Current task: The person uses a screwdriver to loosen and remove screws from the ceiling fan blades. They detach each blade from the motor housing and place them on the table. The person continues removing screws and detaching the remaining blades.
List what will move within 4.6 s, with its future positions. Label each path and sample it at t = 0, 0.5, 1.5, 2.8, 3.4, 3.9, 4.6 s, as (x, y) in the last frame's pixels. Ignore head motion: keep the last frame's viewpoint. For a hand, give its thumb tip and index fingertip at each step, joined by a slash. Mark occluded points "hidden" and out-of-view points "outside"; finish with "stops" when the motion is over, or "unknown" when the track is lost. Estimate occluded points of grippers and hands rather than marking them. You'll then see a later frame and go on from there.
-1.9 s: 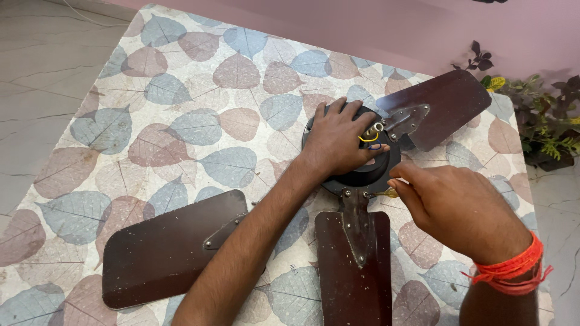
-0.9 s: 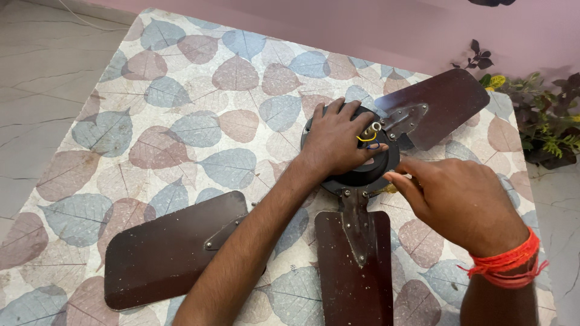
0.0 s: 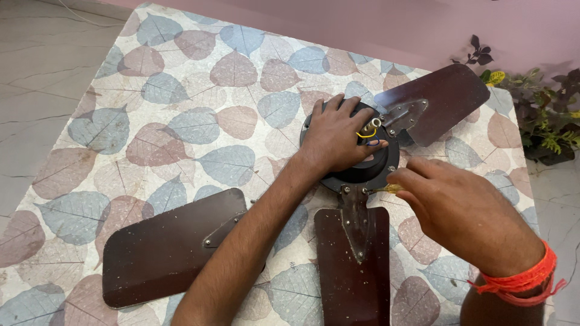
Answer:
right hand: (395, 199)/(392, 184) (393, 191)/(397, 178) (389, 190)/(397, 174) (385, 192)/(391, 176) (392, 191)/(397, 175) (389, 194)/(395, 177) (385, 195)/(393, 173)

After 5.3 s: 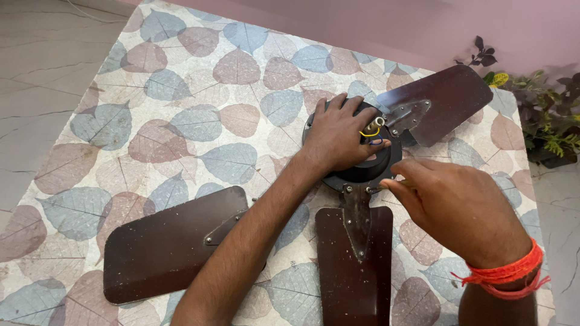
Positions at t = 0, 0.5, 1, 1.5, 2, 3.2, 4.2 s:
yellow tester screwdriver: (384, 187) (396, 186) (396, 183) (397, 183) (396, 189) (389, 187) (402, 185)
right hand: (386, 186)/(399, 173) (393, 188)/(398, 171) (388, 191)/(398, 169) (388, 192)/(396, 169) (384, 199)/(389, 175) (393, 196)/(398, 182) (387, 193)/(393, 167)

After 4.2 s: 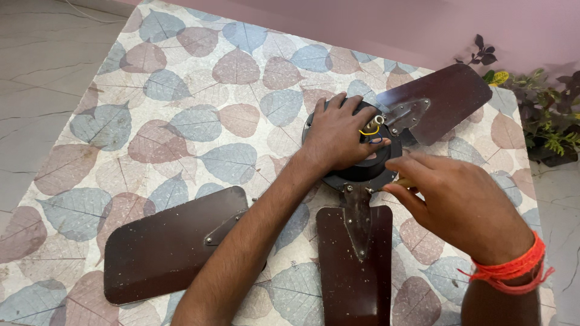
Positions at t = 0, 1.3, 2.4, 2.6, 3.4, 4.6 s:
yellow tester screwdriver: (401, 184) (406, 186) (404, 184) (403, 179) (447, 175) (371, 200)
right hand: (385, 192)/(391, 166) (396, 194)/(403, 180) (398, 201)/(408, 184) (399, 191)/(408, 178) (420, 176)/(425, 163) (372, 202)/(376, 195)

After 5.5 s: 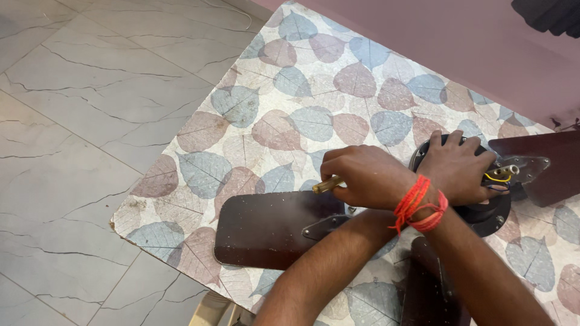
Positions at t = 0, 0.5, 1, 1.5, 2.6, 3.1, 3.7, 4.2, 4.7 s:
yellow tester screwdriver: (327, 185) (314, 185) (406, 161) (549, 210) (519, 214) (503, 216) (521, 220) (514, 222) (510, 226)
left hand: (502, 196)/(490, 161) (502, 194)/(486, 158) (521, 187)/(514, 153) (498, 192)/(488, 152) (495, 194)/(493, 149) (498, 191)/(492, 149) (496, 204)/(505, 140) (543, 222)/(544, 191) (532, 235)/(579, 194)
right hand: (334, 190)/(327, 182) (327, 189)/(319, 183) (391, 170)/(395, 161) (520, 225)/(528, 215) (499, 227)/(500, 212) (508, 206)/(502, 213) (519, 227)/(523, 213) (514, 226)/(521, 212) (529, 231)/(520, 208)

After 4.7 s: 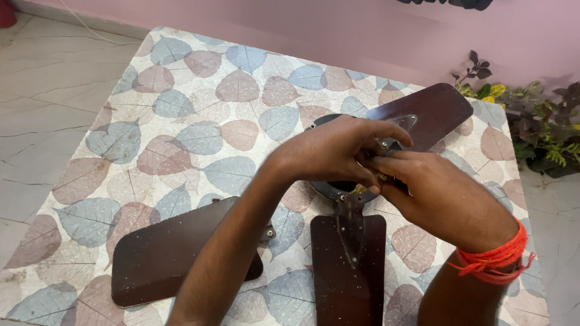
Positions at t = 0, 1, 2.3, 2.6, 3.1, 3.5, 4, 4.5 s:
yellow tester screwdriver: (362, 187) hidden (353, 200) (361, 189) stops
left hand: (380, 190)/(405, 143) (382, 190)/(394, 159) (375, 198)/(386, 176) (360, 188)/(368, 178) (356, 198)/(362, 183) (357, 198)/(362, 183) (353, 200)/(364, 189) (353, 201)/(360, 187)
right hand: (372, 187)/(365, 169) (378, 183)/(384, 177) (384, 200)/(385, 197) (369, 199)/(370, 184) (369, 204)/(366, 191) (367, 201)/(374, 190) (372, 203)/(370, 192) (374, 202)/(373, 192)

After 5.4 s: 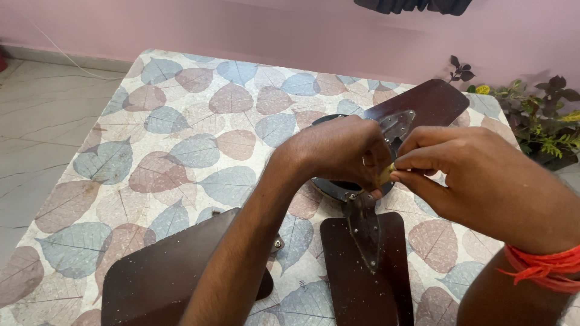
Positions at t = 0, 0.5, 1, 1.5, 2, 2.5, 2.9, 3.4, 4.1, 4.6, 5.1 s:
yellow tester screwdriver: (383, 176) (386, 176) (387, 173) (387, 175) (387, 172) (385, 172) (385, 171) (377, 147) (367, 38) (363, 40) (338, 76)
left hand: (375, 192)/(381, 171) (373, 191)/(382, 173) (376, 192)/(385, 168) (377, 191)/(385, 171) (381, 186)/(383, 170) (380, 190)/(382, 170) (380, 190)/(389, 165) (379, 161)/(377, 144) (377, 27)/(378, 18) (378, 25)/(376, 25) (335, 15)/(331, 64)
right hand: (392, 185)/(392, 173) (396, 185)/(395, 167) (391, 180)/(397, 169) (395, 181)/(402, 171) (404, 183)/(415, 177) (404, 175)/(413, 171) (399, 178)/(395, 158) (411, 173)/(417, 160) (347, 195)/(361, 188) (352, 189)/(350, 188) (291, 202)/(284, 189)

